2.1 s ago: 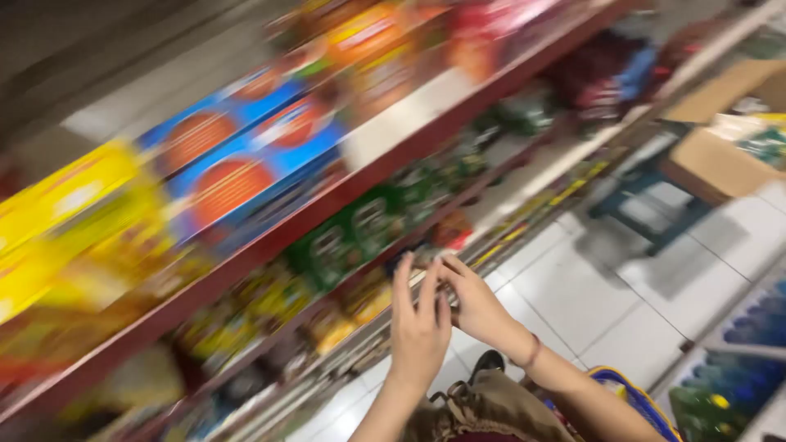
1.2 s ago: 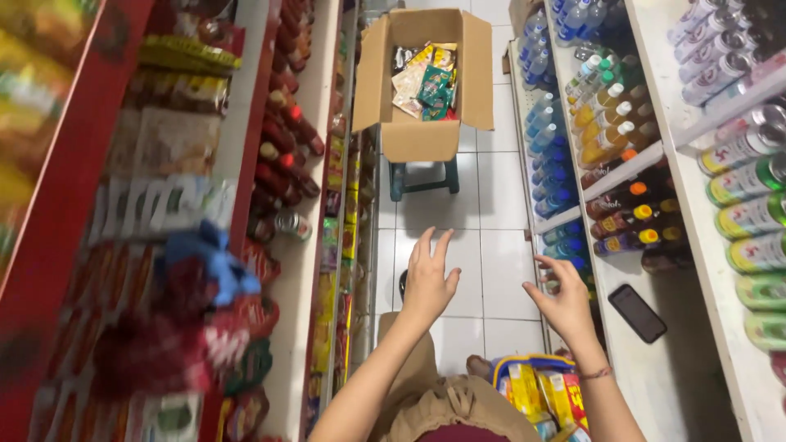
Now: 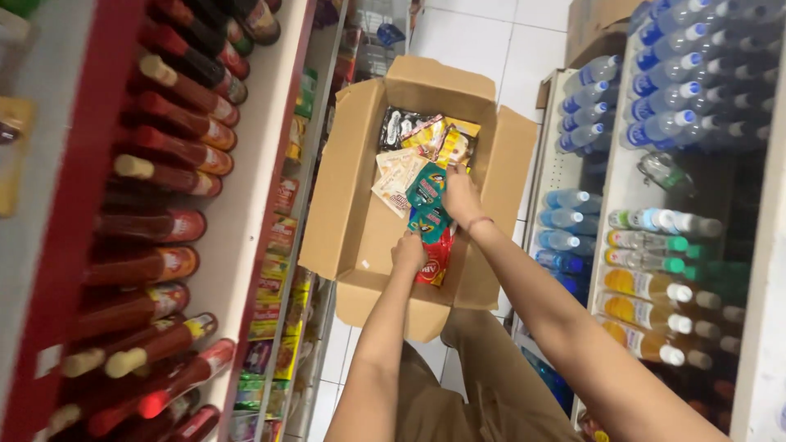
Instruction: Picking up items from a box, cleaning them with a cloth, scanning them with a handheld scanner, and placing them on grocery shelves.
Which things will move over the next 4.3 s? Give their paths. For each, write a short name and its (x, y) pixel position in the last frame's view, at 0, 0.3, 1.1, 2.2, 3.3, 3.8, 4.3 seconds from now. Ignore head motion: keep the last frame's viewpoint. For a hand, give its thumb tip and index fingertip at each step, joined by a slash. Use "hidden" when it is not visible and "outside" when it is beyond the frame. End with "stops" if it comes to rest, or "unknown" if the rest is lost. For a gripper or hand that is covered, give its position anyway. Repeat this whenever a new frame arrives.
bunch of Creamy Latte sachets: (398, 179) (398, 179) (409, 185) (342, 282) outside outside outside
teal sachet pack: (427, 203) (432, 207) (418, 242) stops
left hand: (422, 249)/(418, 235) (416, 223)/(401, 212) (418, 199)/(414, 197) (286, 417)/(279, 384) outside outside outside
right hand: (449, 191)/(447, 173) (447, 200)/(450, 180) (433, 209)/(433, 174) (398, 297)/(369, 260) outside outside outside

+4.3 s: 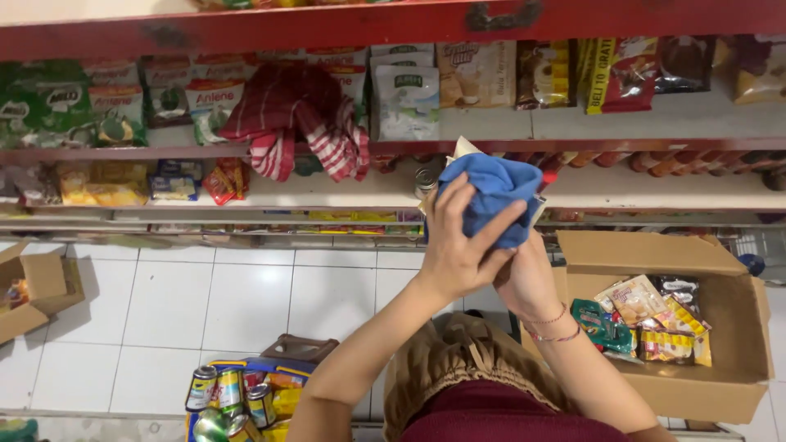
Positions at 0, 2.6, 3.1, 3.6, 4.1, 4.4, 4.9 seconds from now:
blue cloth: (494, 196) (409, 223) (530, 234) (522, 225) (516, 227) (473, 238) (491, 280)
bunch of Creamy Latte sachets: (473, 166) (437, 235) (479, 191) (480, 181) (521, 188) (557, 213) (510, 200)
left hand: (513, 250)/(518, 215) (395, 235)/(410, 181) (551, 283)/(556, 228) (531, 260)/(545, 218) (526, 274)/(540, 233) (479, 268)/(489, 237) (507, 292)/(503, 264)

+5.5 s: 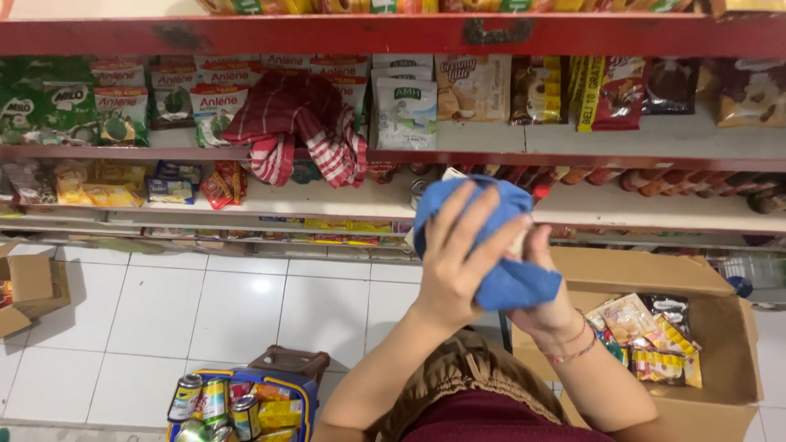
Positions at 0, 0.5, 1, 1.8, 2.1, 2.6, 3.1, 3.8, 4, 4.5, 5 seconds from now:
blue cloth: (489, 239) (491, 288) (490, 291) (451, 198) (396, 88) (367, 106) stops
red and white checked cloth: (298, 124) (298, 124) (298, 124) (298, 124) (298, 124) (307, 117) (331, 162) (457, 253) (368, 214) (405, 276) (403, 243)
bunch of Creamy Latte sachets: (497, 215) (518, 206) (534, 215) (589, 214) (568, 231) (525, 234) (500, 230) (476, 211) (463, 252) (454, 247) (465, 275)
left hand: (527, 264)/(524, 218) (505, 311)/(513, 291) (501, 309)/(517, 288) (465, 217)/(465, 182) (415, 117)/(406, 71) (345, 106)/(296, 65) (350, 199)/(313, 171) (452, 272)/(446, 232) (370, 207)/(378, 193) (439, 309)/(415, 273) (422, 260)/(409, 230)
right hand: (549, 227)/(492, 213) (604, 202)/(521, 183) (632, 193)/(541, 174) (644, 210)/(599, 181) (607, 228)/(576, 207) (559, 220)/(536, 206) (530, 224)/(503, 208) (545, 252)/(486, 229) (520, 239)/(484, 215) (496, 230)/(426, 227) (482, 258)/(445, 223)

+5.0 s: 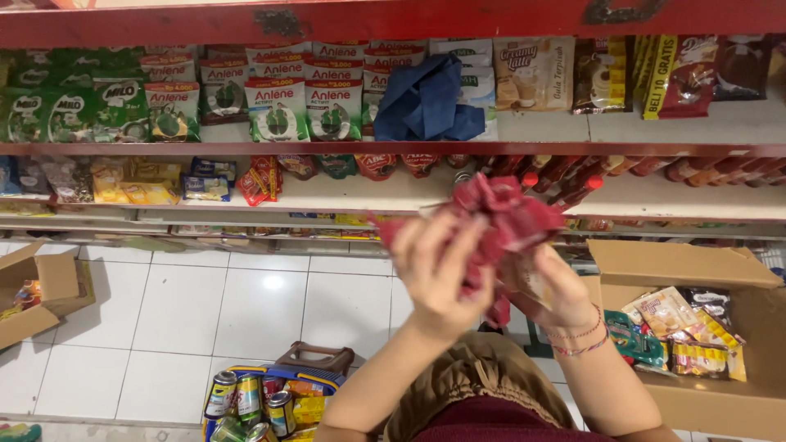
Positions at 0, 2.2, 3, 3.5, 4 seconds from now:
red and white checked cloth: (485, 233) (299, 102) stops
bunch of Creamy Latte sachets: (522, 268) (541, 210) (519, 225) (515, 244) (527, 220)
black handheld barcode scanner: hidden (566, 76) (463, 292) hidden hidden
left hand: (481, 252)/(469, 220) (522, 146)/(497, 107) (416, 333)/(434, 266) unknown
right hand: (543, 249)/(496, 213) (581, 223)/(554, 205) (556, 231)/(530, 215) (539, 250)/(524, 232) (570, 236)/(548, 217)

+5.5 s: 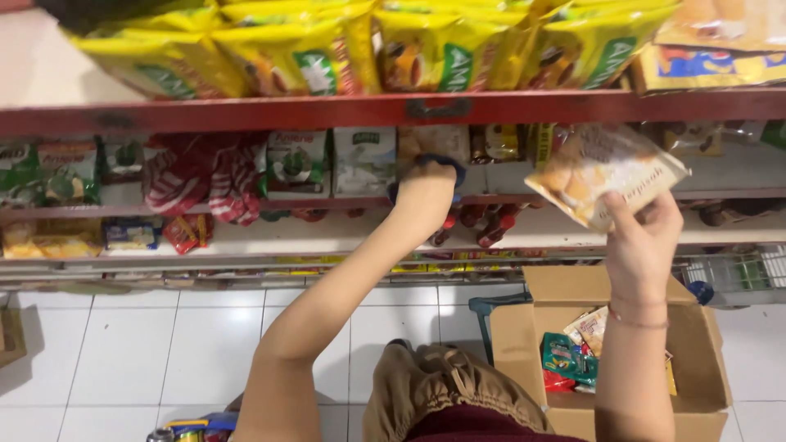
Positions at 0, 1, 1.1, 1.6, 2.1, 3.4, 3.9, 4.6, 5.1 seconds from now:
blue cloth: (430, 176) (518, 185) (471, 177) (433, 159) (429, 160) (382, 323) (338, 259) (349, 193) (458, 189)
bunch of Creamy Latte sachets: (604, 176) (672, 223) (678, 211) (607, 184) (587, 172) (417, 145) (431, 164) stops
left hand: (439, 186)/(439, 181) (514, 187)/(523, 171) (497, 174)/(484, 173) (488, 130)/(489, 114) (494, 138)/(492, 107) (369, 280)/(388, 284) (332, 266)/(320, 245) (355, 234)/(335, 202) (460, 207)/(473, 189)
right hand: (609, 194)/(625, 173) (687, 240)/(695, 214) (716, 213)/(703, 202) (590, 137)/(599, 115) (587, 123)/(598, 110) (427, 140)/(445, 112) (539, 136)/(569, 98) (369, 223)/(342, 212) (514, 223)/(500, 205)

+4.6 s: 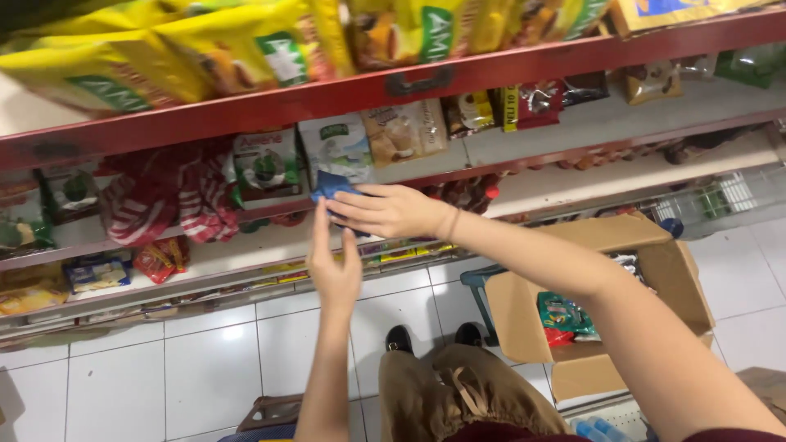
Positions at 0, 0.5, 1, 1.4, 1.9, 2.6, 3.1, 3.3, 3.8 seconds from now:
blue cloth: (334, 193) (449, 170) (619, 167) (763, 150) outside (783, 157) (764, 140) (762, 128) (746, 114)
left hand: (349, 233)/(323, 203) (448, 189)/(458, 168) (601, 185)/(628, 162) (742, 177)/outside outside outside outside outside (733, 112)/(759, 108)
right hand: (362, 219)/(332, 212) (505, 196)/(488, 179) (663, 192)/(643, 172) (767, 182)/(763, 167) outside outside (784, 46)/outside (776, 50)/outside (748, 75)/(750, 64)

